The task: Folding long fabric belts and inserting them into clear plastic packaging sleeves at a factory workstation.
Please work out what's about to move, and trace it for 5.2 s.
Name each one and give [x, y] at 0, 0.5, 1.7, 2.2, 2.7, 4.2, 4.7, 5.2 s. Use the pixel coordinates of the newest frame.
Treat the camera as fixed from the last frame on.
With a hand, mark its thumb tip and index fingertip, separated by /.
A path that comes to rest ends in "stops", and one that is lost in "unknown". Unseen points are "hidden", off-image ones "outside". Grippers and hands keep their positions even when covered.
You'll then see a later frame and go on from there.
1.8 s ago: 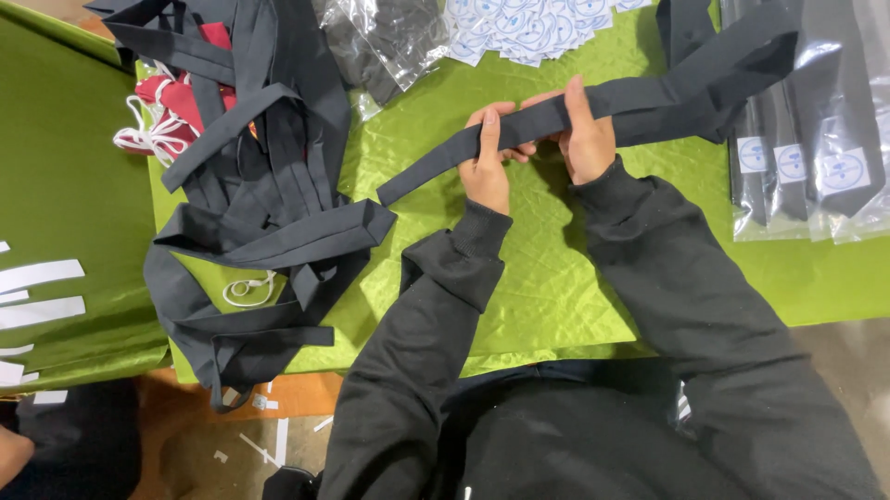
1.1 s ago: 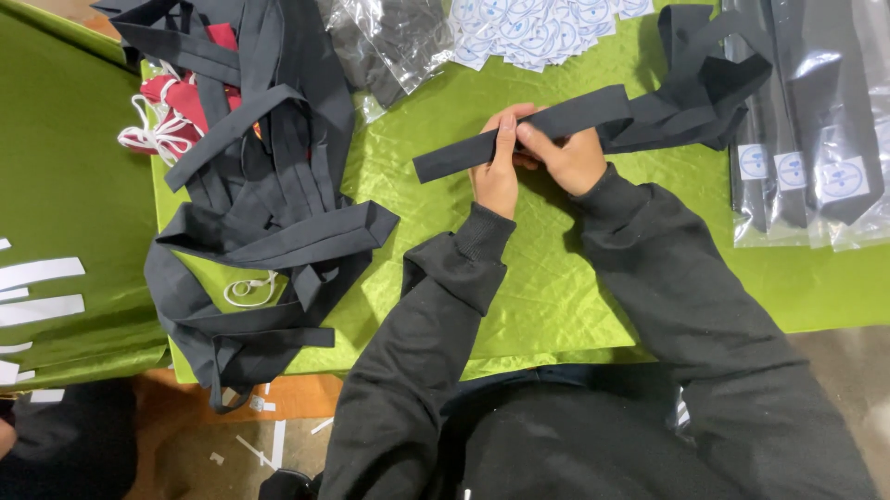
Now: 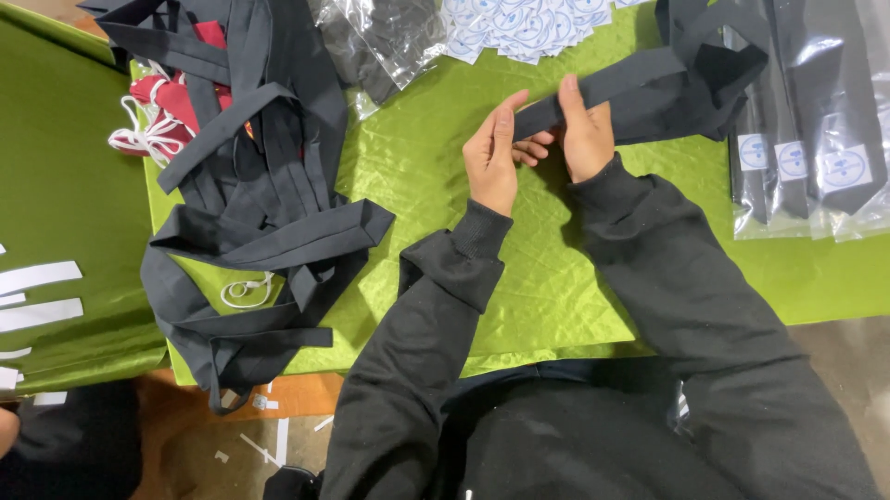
dark gray fabric necktie: [679, 86] [680, 88] [681, 105] [681, 104] [677, 107] [588, 67] [571, 39] [480, 81]
left hand: [509, 117]/[525, 97] [520, 118]/[520, 96] [500, 118]/[503, 118] [528, 140]/[516, 82] [537, 131]/[528, 91] [444, 111]/[443, 90] [482, 115]/[488, 171] [345, 109]/[351, 81]
right hand: [562, 88]/[547, 103] [533, 102]/[518, 122] [604, 70]/[563, 97] [547, 109]/[538, 77] [549, 106]/[526, 76] [547, 133]/[544, 138] [578, 72]/[606, 27] [582, 88]/[583, 80]

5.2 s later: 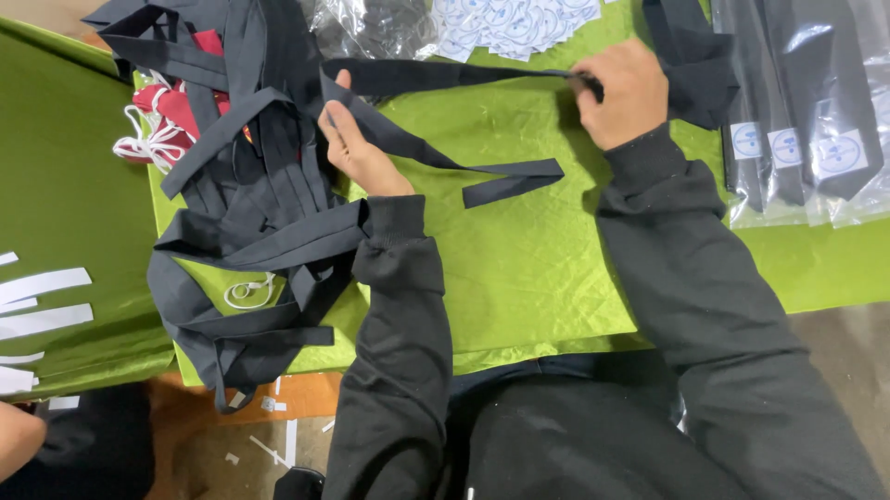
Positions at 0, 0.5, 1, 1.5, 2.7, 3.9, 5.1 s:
dark gray fabric necktie: [473, 75] [493, 138] [468, 124] [412, 182] [385, 216] [384, 206] [470, 164]
left hand: [338, 107]/[345, 79] [445, 122]/[461, 109] [395, 124]/[361, 81] [92, 301]/[91, 267] [66, 355]/[73, 310] [78, 368]/[86, 330] [317, 264]/[290, 234]
right hand: [576, 80]/[577, 72] [484, 164]/[486, 133] [482, 165]/[500, 155] [561, 113]/[561, 105] [470, 201]/[480, 191] [495, 153]/[504, 106] [723, 35]/[735, 32]

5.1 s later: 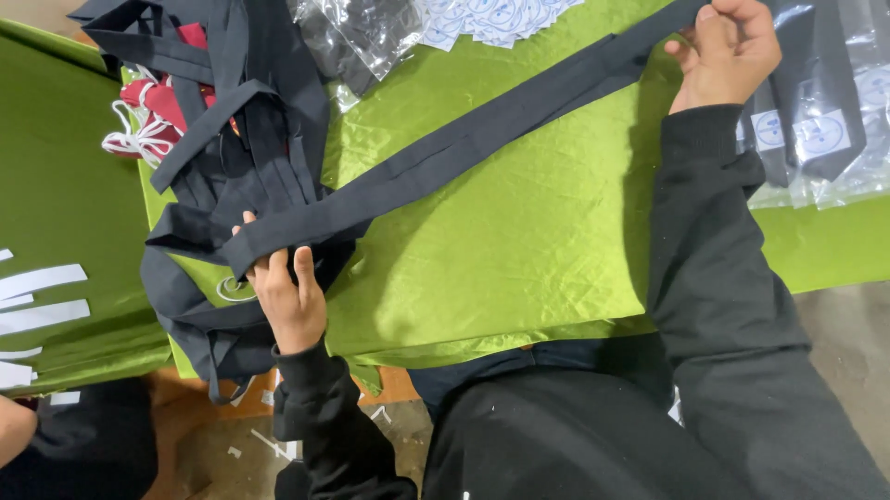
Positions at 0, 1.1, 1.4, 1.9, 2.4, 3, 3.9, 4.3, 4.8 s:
dark gray fabric necktie: [452, 149] [442, 155] [445, 152] [448, 148] [443, 152] [441, 151] [438, 156] [434, 157] [429, 158]
left hand: [303, 251]/[276, 222] [234, 269]/[215, 267] [395, 230]/[374, 204] [397, 197]/[380, 164] [374, 179]/[373, 165] [563, 167]/[544, 114] [562, 167]/[544, 115] [563, 168]/[544, 114] [505, 145]/[510, 147]
right hand: [704, 11]/[715, 8] [647, 35]/[656, 3] [677, 26]/outside [677, 22]/[665, 6] [677, 23]/[661, 25] [561, 85]/[565, 49] [663, 39]/[636, 27] [673, 23]/outside [559, 98]/[548, 115]

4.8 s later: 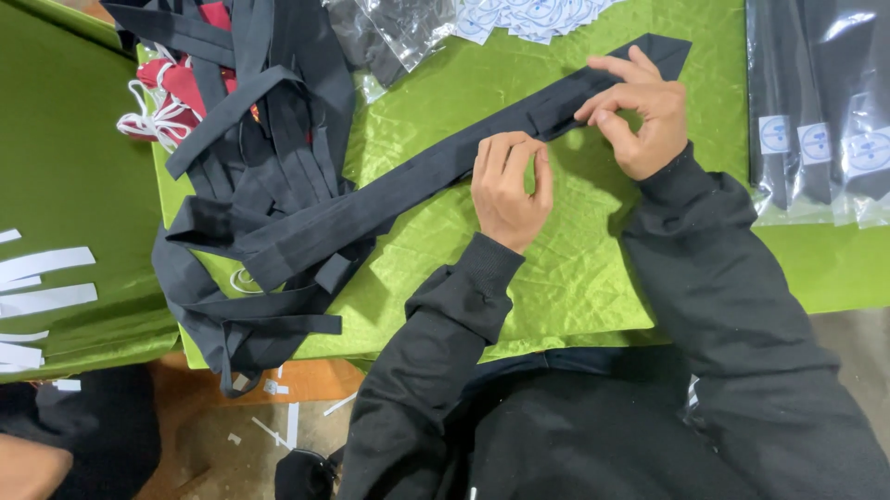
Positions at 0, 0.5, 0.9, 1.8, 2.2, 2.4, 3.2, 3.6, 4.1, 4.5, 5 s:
dark gray fabric necktie: [459, 157] [457, 158] [458, 158] [462, 152] [463, 155] [463, 154] [460, 198] [478, 204] [492, 195] [491, 192] [492, 184]
left hand: [541, 148]/[546, 150] [546, 140]/[543, 117] [538, 140]/[540, 122] [370, 177]/[362, 164] [274, 255]/[238, 243] [274, 247]/[239, 237] [280, 346]/[267, 311] [317, 343]/[304, 323] [329, 334]/[313, 314] [316, 319]/[300, 313] [402, 320]/[356, 294]
right hand: [599, 101]/[585, 119] [627, 71]/[626, 71] [612, 71]/[618, 56] [610, 73]/[623, 81] [613, 73]/[623, 79] [612, 74]/[622, 80] [614, 74]/[633, 40] [615, 67]/[639, 24] [631, 48]/outside [594, 90]/[603, 72] [600, 87]/[605, 68]

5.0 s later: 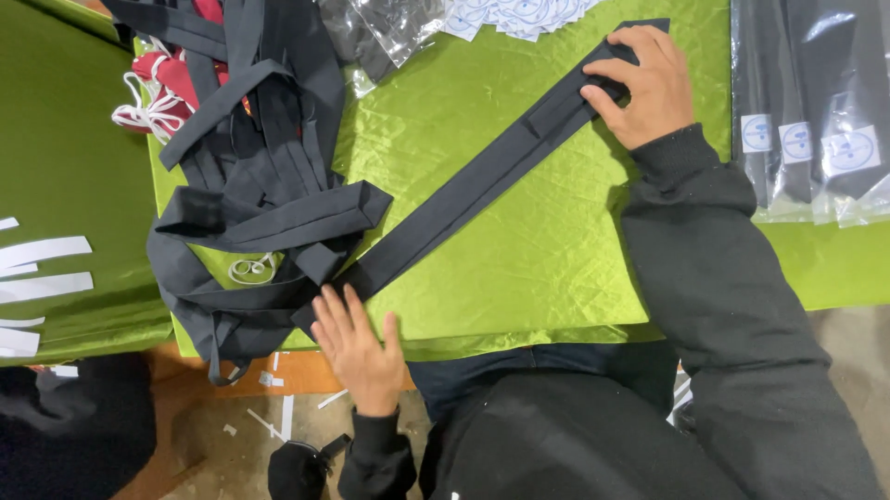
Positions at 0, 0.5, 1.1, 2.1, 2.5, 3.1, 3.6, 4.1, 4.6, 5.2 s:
dark gray fabric necktie: [480, 181] [478, 181] [478, 188] [499, 162] [500, 157] [503, 160] [515, 148] [499, 166] stops
left hand: [390, 313]/[345, 287] [441, 286]/[423, 261] [557, 146]/[555, 111] [568, 110]/[600, 73] [577, 111]/[606, 70] [606, 115]/[602, 70] [530, 205]/[513, 162] [395, 327]/[359, 296] [381, 329]/[332, 311] [371, 331]/[371, 319]
right hand: [588, 85]/[593, 66] [590, 83]/[594, 66] [653, 39]/[666, 18] [663, 15]/[659, 15] [645, 18]/[660, 29] [658, 4]/[668, 14] [638, 9]/[648, 18] [640, 15]/[644, 13] [643, 22]/[641, 11] [654, 18]/[645, 15]

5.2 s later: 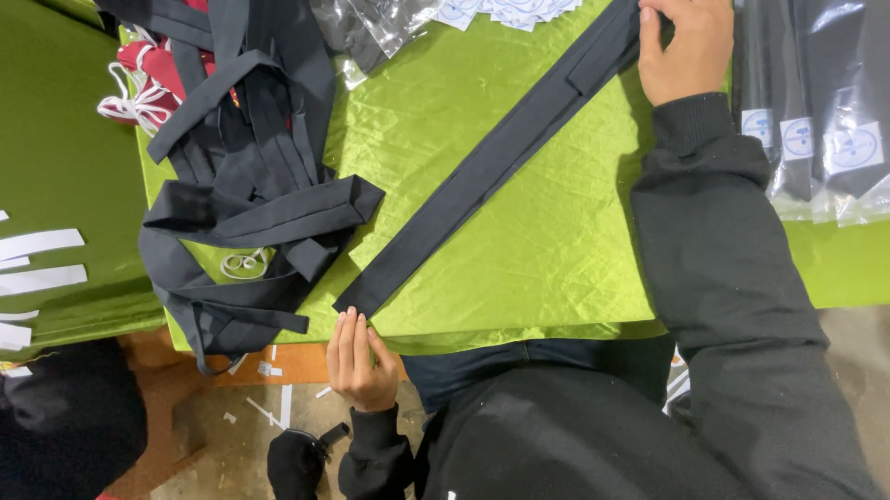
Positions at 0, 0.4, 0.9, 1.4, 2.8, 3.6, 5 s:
dark gray fabric necktie: [494, 157] [495, 155] [492, 164] [511, 150] [575, 84] [597, 57] [557, 70]
left hand: [361, 327]/[361, 315] [346, 327]/[312, 322] [335, 322]/[303, 305] [371, 329]/[329, 299] [507, 204]/[506, 164] [528, 193]/[522, 146] [489, 144]/[492, 121]
right hand: [652, 6]/[643, 2] [643, 5]/[644, 6] [499, 143]/[506, 137] [398, 291]/[392, 297] [646, 9]/outside [521, 136]/[505, 98] [612, 47]/[633, 100]

